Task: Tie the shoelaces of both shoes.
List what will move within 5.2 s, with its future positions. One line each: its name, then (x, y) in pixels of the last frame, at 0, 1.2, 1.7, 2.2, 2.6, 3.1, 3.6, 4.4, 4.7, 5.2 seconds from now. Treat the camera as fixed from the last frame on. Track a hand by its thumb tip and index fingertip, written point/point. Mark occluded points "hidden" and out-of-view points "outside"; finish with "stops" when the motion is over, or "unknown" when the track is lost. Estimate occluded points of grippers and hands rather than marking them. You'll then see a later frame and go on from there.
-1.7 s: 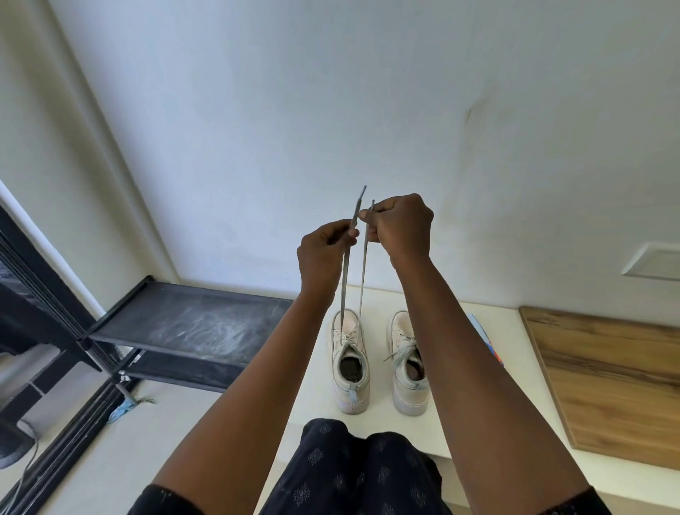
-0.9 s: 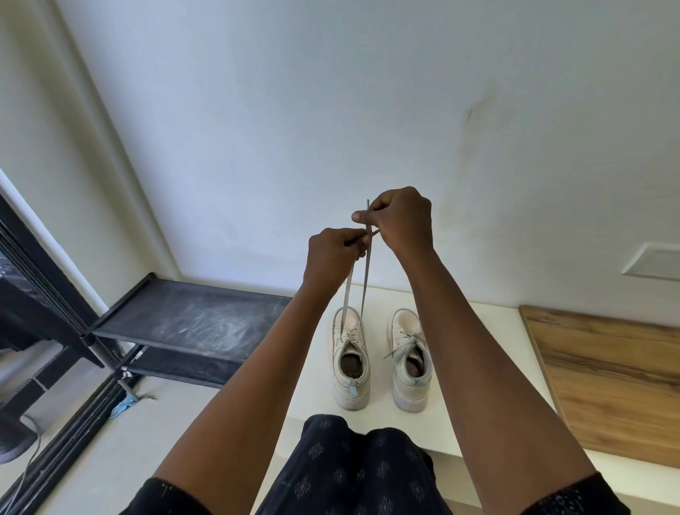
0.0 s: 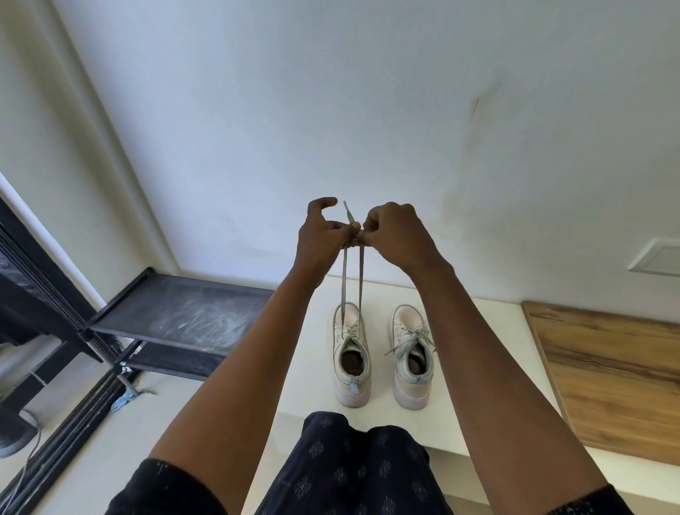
left hand: (356, 226)/(336, 203) (361, 241)/(364, 227) (319, 241)/(326, 241) (346, 261)/(355, 255) (325, 289)/(316, 289) (283, 327)/(271, 332) (311, 347)/(314, 322) (330, 343)/(337, 344) (326, 344)/(334, 345) (324, 322)/(336, 336)
right hand: (362, 233)/(369, 237) (363, 238)/(362, 241) (398, 255)/(390, 256) (381, 253)/(373, 253) (394, 294)/(402, 288) (433, 322)/(435, 317) (398, 326)/(397, 322) (376, 340)/(369, 340) (376, 343)/(368, 342) (361, 340)/(361, 347)

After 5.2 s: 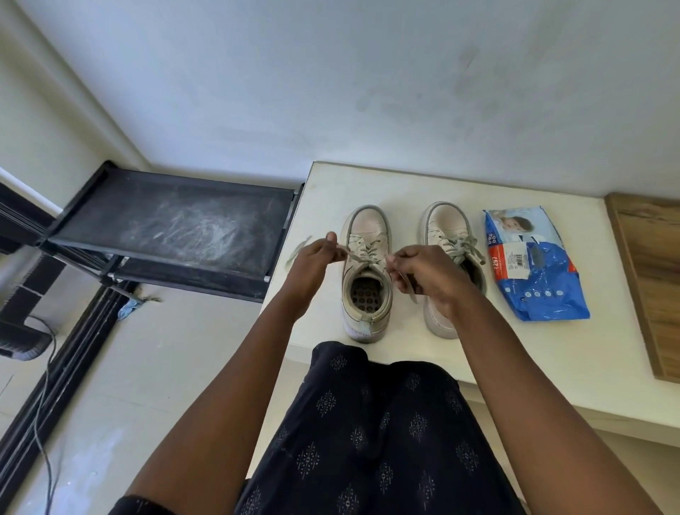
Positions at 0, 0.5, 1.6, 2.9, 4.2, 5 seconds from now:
left hand: (332, 232)/(349, 252) (360, 237)/(374, 223) (374, 223)/(383, 235) (367, 248)/(352, 236) (363, 246)/(366, 235) (343, 277)/(338, 282)
right hand: (386, 258)/(385, 268) (383, 212)/(382, 210) (367, 222)/(367, 213) (386, 231)/(377, 229) (391, 232)/(375, 233) (388, 238)/(382, 242)

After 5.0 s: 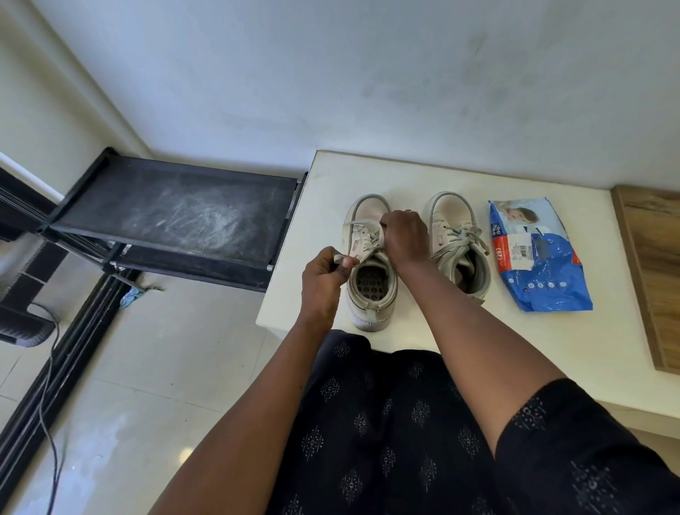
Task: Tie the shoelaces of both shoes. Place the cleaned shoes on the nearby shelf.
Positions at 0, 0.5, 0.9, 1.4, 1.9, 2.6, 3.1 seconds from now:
white lace-up sneaker: (370, 262) (372, 264) (373, 260) (371, 251) (255, 188) (148, 199) (145, 199)
white lace-up sneaker: (458, 252) (458, 252) (463, 265) (450, 255) (304, 177) (184, 195) (172, 199)
left hand: (347, 265)/(342, 270) (330, 248)/(332, 243) (393, 283)/(374, 282) (384, 288)/(370, 300) (269, 224)/(258, 235) (156, 230)/(135, 234) (153, 246)/(140, 223)
right hand: (392, 227)/(386, 232) (426, 240)/(414, 232) (444, 294)/(477, 281) (426, 281)/(441, 293) (288, 233)/(306, 237) (174, 228)/(178, 225) (172, 246)/(174, 223)

